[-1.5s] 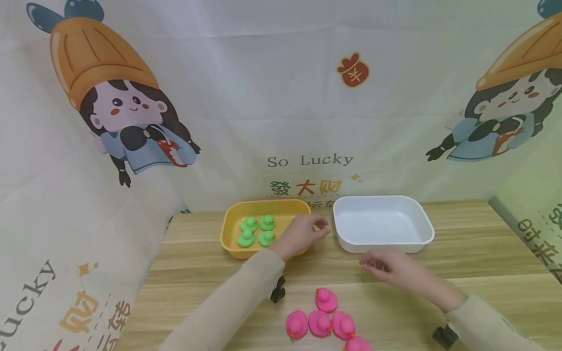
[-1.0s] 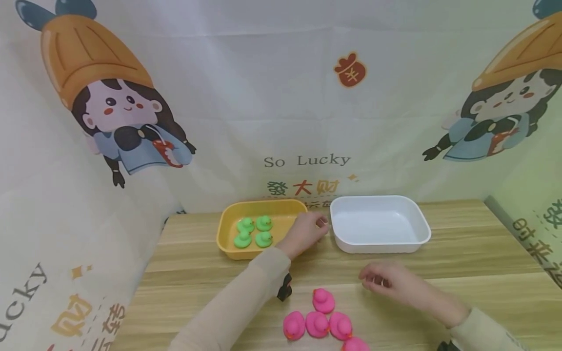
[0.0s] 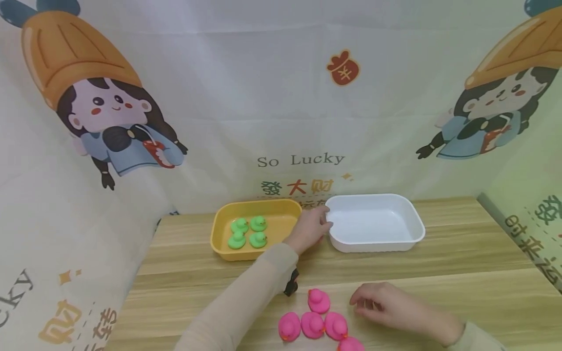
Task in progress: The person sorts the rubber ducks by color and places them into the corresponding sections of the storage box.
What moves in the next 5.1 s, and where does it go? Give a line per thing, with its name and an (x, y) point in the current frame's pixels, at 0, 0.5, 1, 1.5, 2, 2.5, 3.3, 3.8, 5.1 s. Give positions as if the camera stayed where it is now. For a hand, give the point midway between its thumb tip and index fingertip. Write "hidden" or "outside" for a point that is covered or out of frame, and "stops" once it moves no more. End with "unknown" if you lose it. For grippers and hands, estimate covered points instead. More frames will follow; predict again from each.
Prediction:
pink rubber duck: (350, 345) (350, 345) (350, 345) (350, 345) (349, 347) (350, 346) (357, 329) (360, 267) (346, 214)
right hand: (342, 299) (341, 302) (338, 320) (340, 335) (338, 338) (334, 337) (342, 312) (345, 257) (331, 210)

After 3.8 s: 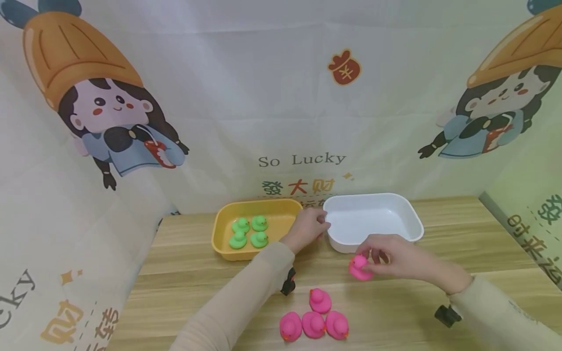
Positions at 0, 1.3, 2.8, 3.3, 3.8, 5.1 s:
pink rubber duck: (362, 267) (348, 214) (344, 219) stops
right hand: (347, 257) (333, 210) (333, 215) (335, 222) (340, 239) (326, 306)

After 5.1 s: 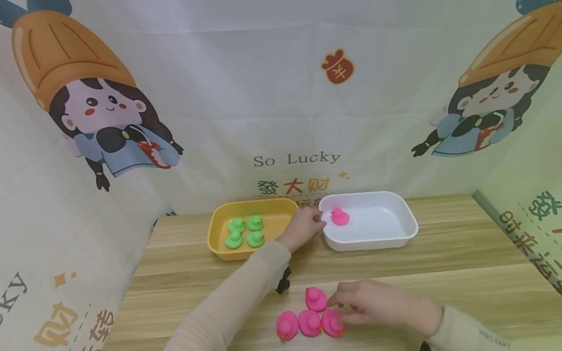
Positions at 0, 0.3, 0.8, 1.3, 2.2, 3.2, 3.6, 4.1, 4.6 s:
pink rubber duck: (332, 323) (331, 324) (333, 327) (337, 327) (351, 293) (365, 220) (364, 207) stops
right hand: (322, 305) (320, 316) (324, 318) (325, 320) (340, 285) (352, 217) (350, 206) (348, 201) (346, 204)

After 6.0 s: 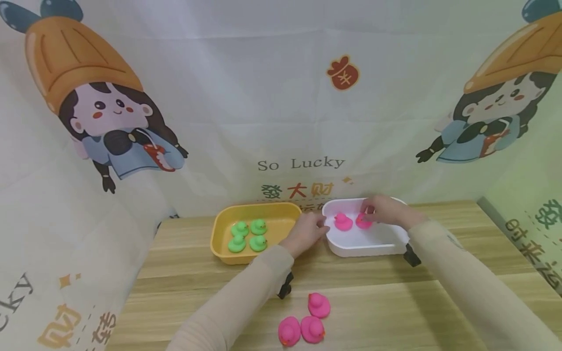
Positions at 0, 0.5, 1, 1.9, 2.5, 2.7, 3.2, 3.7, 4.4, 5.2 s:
pink rubber duck: (319, 305) (319, 305) (319, 305) (319, 305) (319, 305) (319, 305) (318, 304) (318, 304) (336, 301) (378, 255)
right hand: (349, 216) (349, 223) (349, 237) (336, 267) (319, 285) (314, 285) (307, 293) (307, 292) (324, 288) (363, 246)

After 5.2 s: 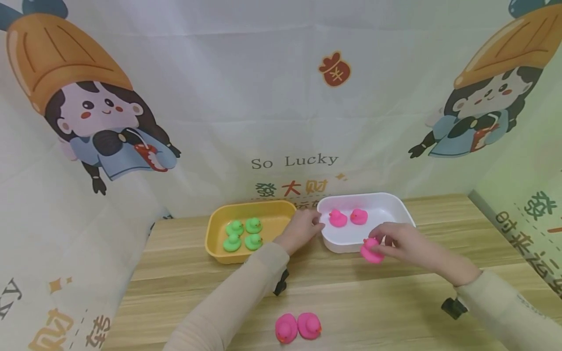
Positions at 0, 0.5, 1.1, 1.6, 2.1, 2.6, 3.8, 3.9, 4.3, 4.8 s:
pink rubber duck: (372, 251) (380, 223) (384, 207) (380, 214) stops
right hand: (358, 242) (364, 217) (368, 204) (364, 210) (362, 213) (365, 209) (337, 261) (333, 268) (316, 290) (301, 311)

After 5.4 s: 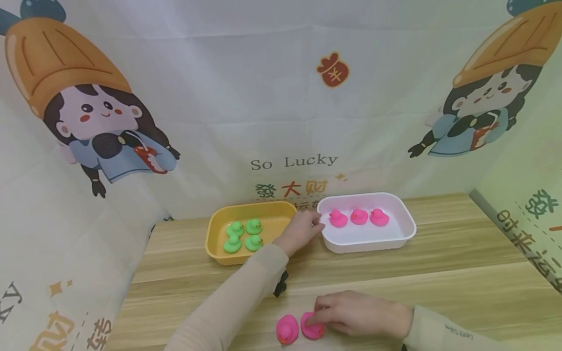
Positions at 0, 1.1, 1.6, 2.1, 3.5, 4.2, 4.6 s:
pink rubber duck: (312, 327) (342, 299) (361, 261) (375, 235) (380, 228) stops
right hand: (306, 316) (331, 291) (350, 257) (363, 234) (365, 224) stops

